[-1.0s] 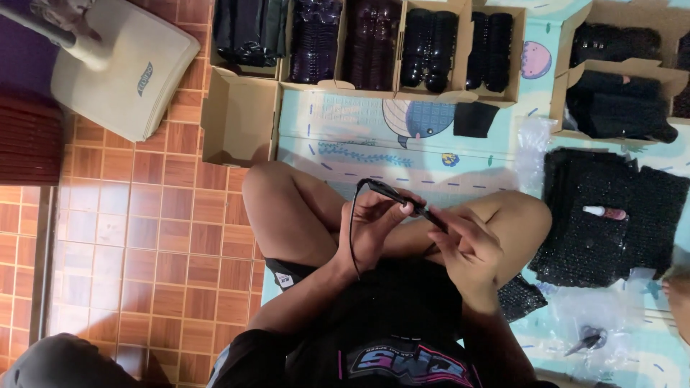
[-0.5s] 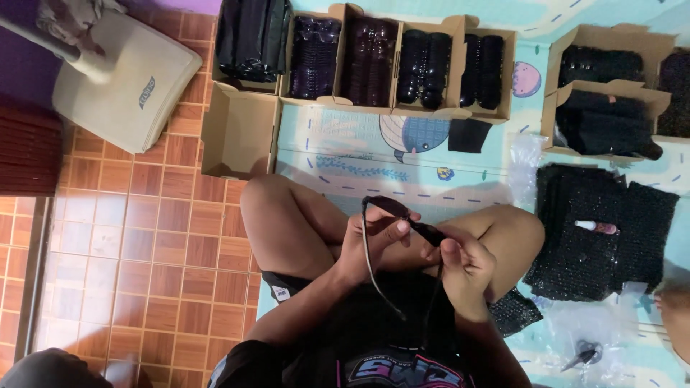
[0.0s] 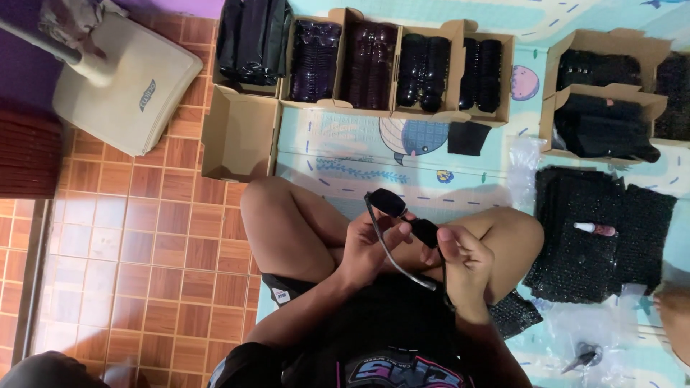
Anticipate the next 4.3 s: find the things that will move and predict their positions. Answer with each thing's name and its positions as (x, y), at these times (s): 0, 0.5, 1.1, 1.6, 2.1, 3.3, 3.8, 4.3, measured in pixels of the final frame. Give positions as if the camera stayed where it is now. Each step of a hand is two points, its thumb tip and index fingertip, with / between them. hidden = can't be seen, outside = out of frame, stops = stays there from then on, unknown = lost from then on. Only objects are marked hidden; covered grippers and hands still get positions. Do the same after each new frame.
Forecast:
black sunglasses: (408, 218) (403, 220) (404, 224) (396, 213) (393, 211) (397, 227) (393, 212) (389, 219)
left hand: (410, 224)/(406, 218) (411, 227)/(400, 220) (405, 226)/(413, 218) (393, 215)/(408, 213) (394, 209)/(399, 208) (405, 236)/(410, 221) (392, 215)/(397, 200) (377, 194)/(372, 186)
right hand: (437, 227)/(428, 230) (424, 230)/(419, 221) (416, 237)/(418, 231) (426, 231)/(429, 237) (415, 228)/(410, 222) (436, 221)/(437, 238) (435, 220)/(434, 230) (413, 231)/(425, 242)

